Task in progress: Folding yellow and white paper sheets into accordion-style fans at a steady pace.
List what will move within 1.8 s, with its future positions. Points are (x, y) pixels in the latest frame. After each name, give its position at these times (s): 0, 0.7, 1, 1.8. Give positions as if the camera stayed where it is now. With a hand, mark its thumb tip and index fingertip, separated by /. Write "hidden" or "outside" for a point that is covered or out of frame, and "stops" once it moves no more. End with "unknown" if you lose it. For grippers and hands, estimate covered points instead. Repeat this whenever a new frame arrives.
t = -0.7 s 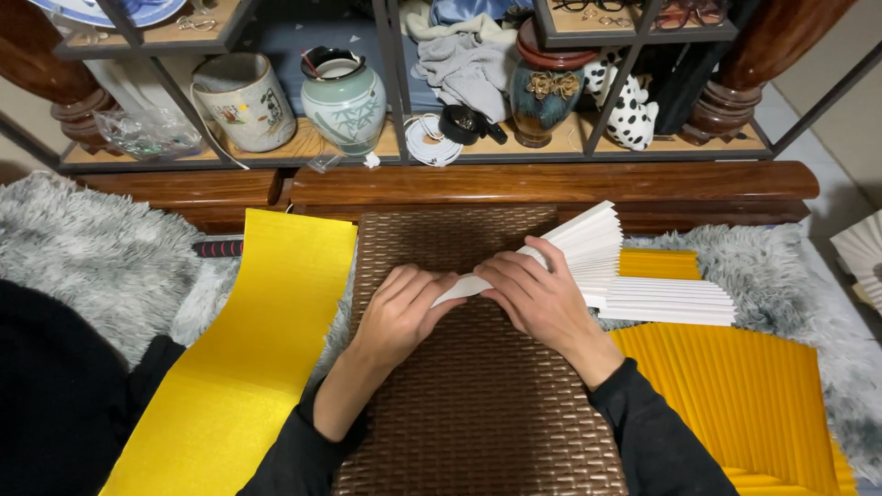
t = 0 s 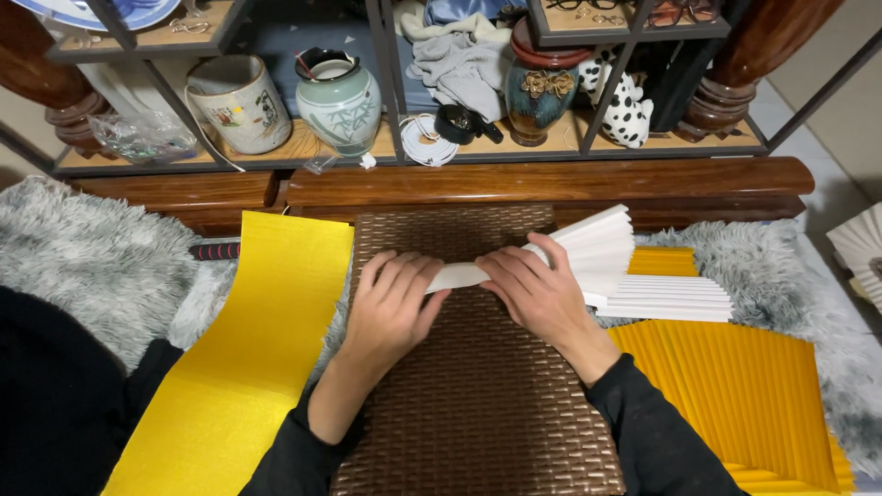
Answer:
white accordion-folded paper: (524, 266) (478, 296) (469, 301) (461, 298)
left hand: (451, 287)/(443, 265) (434, 268)/(415, 274) (447, 302)/(427, 280) (434, 307)/(422, 281)
right hand: (479, 279)/(479, 261) (446, 294)/(456, 280) (473, 307)/(474, 279) (482, 303)/(485, 284)

